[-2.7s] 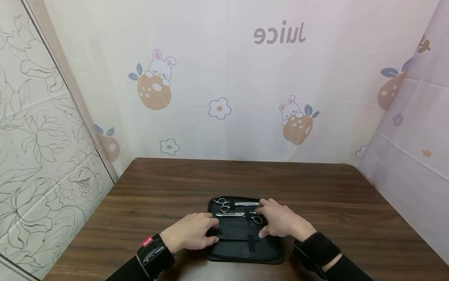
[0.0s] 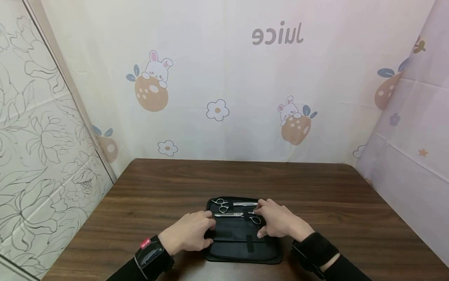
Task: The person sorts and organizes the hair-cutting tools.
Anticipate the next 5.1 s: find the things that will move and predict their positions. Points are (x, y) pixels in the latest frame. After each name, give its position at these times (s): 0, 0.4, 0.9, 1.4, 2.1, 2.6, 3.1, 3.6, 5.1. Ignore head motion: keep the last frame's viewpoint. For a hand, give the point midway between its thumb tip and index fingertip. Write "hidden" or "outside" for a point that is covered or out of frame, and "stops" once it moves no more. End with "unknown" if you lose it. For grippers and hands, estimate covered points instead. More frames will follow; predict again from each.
black comb: (218, 233) (221, 234) (224, 235) (227, 236) stops
left hand: (218, 240) (221, 239) (226, 242) (229, 242) (225, 242) (228, 242) (224, 241) (224, 240) (218, 202)
right hand: (262, 225) (262, 226) (263, 227) (264, 227) (264, 227) (263, 227) (264, 227) (263, 226) (271, 204)

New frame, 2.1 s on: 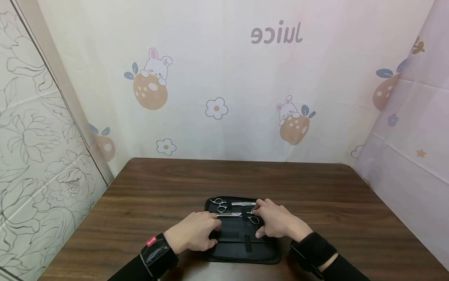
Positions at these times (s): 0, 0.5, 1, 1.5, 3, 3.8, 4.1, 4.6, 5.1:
left hand: (222, 240) (225, 240) (221, 239) (221, 238) (215, 200) (219, 201) (219, 198) (217, 200) (218, 196)
right hand: (261, 226) (261, 225) (261, 225) (260, 225) (268, 203) (271, 202) (270, 201) (270, 203) (271, 198)

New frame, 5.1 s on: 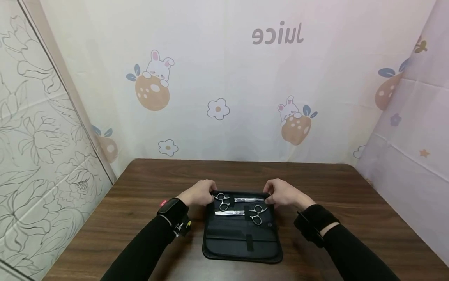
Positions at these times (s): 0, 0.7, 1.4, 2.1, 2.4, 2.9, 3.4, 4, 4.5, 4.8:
black zippered tool case: (242, 226) (240, 214) (238, 204) (239, 210) stops
left hand: (220, 197) (219, 187) (218, 183) (233, 197) (234, 204) (236, 207) (239, 211) stops
right hand: (273, 198) (272, 189) (271, 185) (265, 197) (265, 203) (262, 210) (260, 214) (261, 212) (272, 201) (277, 204)

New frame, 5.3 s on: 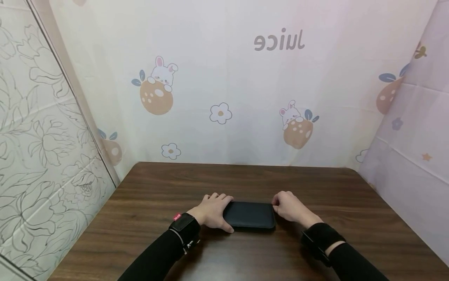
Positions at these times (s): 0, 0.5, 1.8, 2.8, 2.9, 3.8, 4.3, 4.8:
right hand: (280, 208) (283, 212) (283, 215) (285, 220) (285, 221) (285, 225) stops

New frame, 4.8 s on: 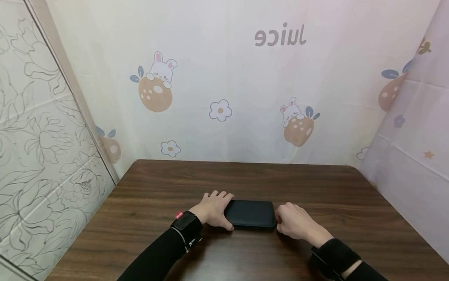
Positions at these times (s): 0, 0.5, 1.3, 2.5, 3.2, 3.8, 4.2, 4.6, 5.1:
right hand: (288, 227) (287, 228) (287, 231) (283, 232) (284, 237) (283, 238) (280, 239) stops

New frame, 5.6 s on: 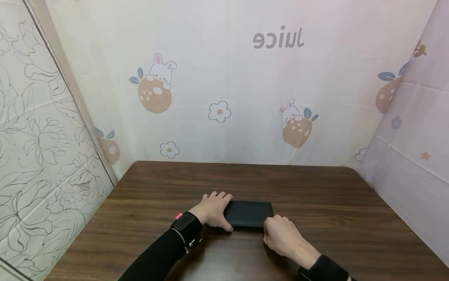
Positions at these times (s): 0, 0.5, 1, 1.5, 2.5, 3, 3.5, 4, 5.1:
right hand: (277, 239) (276, 237) (275, 237) (274, 237) (267, 237) (265, 237) (263, 237) (261, 239) (257, 237)

